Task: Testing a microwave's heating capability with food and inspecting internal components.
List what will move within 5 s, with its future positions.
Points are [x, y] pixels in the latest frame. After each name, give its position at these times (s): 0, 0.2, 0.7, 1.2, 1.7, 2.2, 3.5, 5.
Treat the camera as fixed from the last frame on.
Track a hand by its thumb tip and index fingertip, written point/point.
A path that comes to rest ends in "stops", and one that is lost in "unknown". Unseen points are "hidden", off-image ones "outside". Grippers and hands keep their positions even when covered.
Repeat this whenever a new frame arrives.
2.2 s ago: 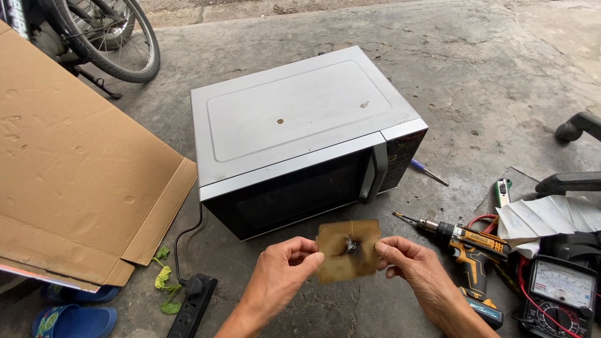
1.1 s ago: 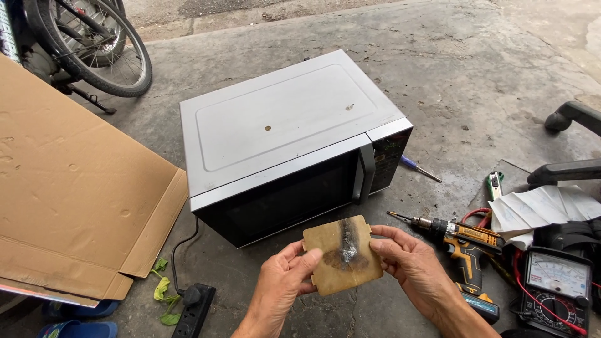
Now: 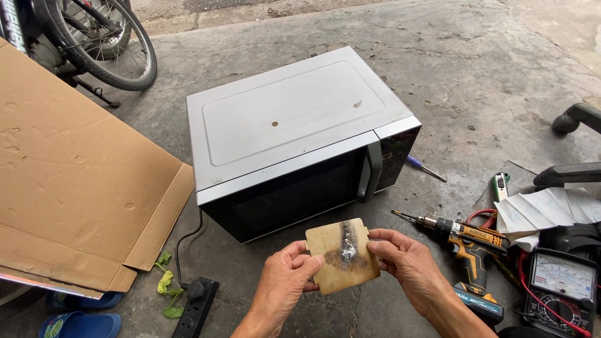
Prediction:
scorched mica waveguide cover: [343, 255] [341, 256] [340, 258] [342, 257] [342, 258] [341, 257] [353, 253] [327, 260]
left hand: [322, 257]/[326, 254] [319, 255]/[321, 255] [308, 246]/[323, 258] [329, 274]/[328, 252] [329, 274]/[328, 253] [326, 269]/[324, 251] [322, 260]/[335, 259] [301, 256]/[306, 257]
right hand: [370, 245]/[365, 237] [368, 245]/[363, 238] [366, 247]/[362, 239] [369, 244]/[365, 237] [369, 244]/[363, 237] [369, 244]/[362, 237] [391, 226]/[382, 224] [392, 224]/[379, 225]

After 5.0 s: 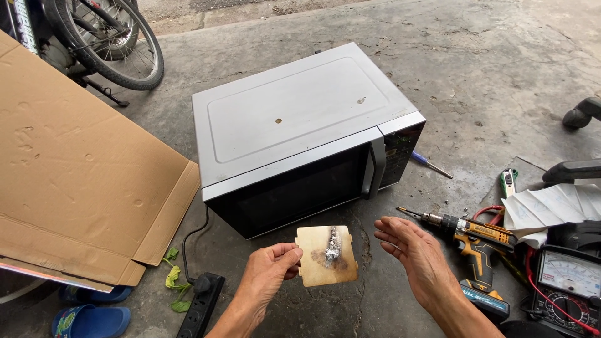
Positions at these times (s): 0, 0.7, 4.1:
left hand: [301, 251]/[306, 252] [301, 252]/[307, 253] [218, 239]/[215, 246]
right hand: [392, 219]/[379, 220] [403, 214]/[389, 221] [346, 310]/[349, 300]

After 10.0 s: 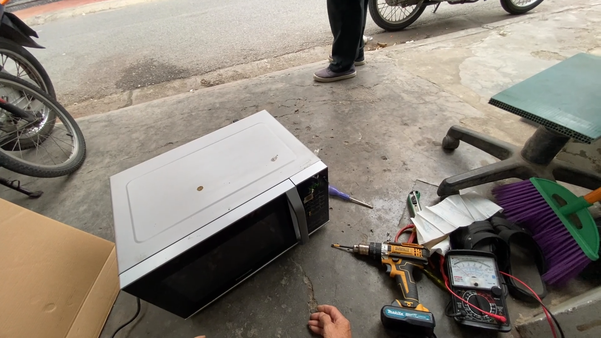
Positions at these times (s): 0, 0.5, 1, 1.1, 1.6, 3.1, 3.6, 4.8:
right hand: [321, 314]/[315, 309] [321, 314]/[315, 309] [319, 314]/[313, 311] [319, 315]/[312, 312] [325, 282]/[317, 282] [315, 241]/[327, 231] stops

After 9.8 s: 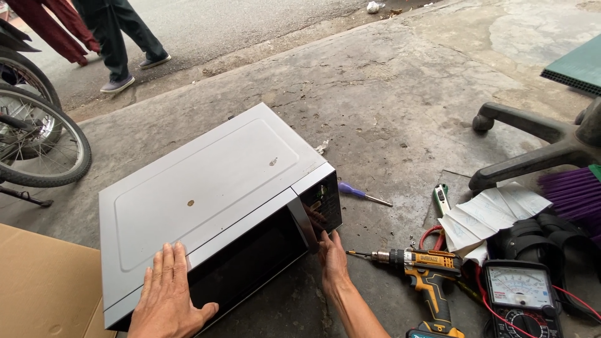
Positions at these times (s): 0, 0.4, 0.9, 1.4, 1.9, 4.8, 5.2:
black glass microwave door: [229, 267] [229, 267] [226, 269] [228, 262] [227, 263] outside outside
left hand: [216, 305]/[177, 247] [216, 305]/[178, 246] [216, 304]/[181, 244] [210, 309]/[182, 247] [209, 310]/[183, 248] [239, 245]/[239, 248] [240, 238]/[243, 243]
right hand: [322, 243]/[334, 231] [322, 245]/[335, 230] [296, 234]/[298, 224] [302, 233]/[306, 226] [301, 236]/[304, 228] unknown

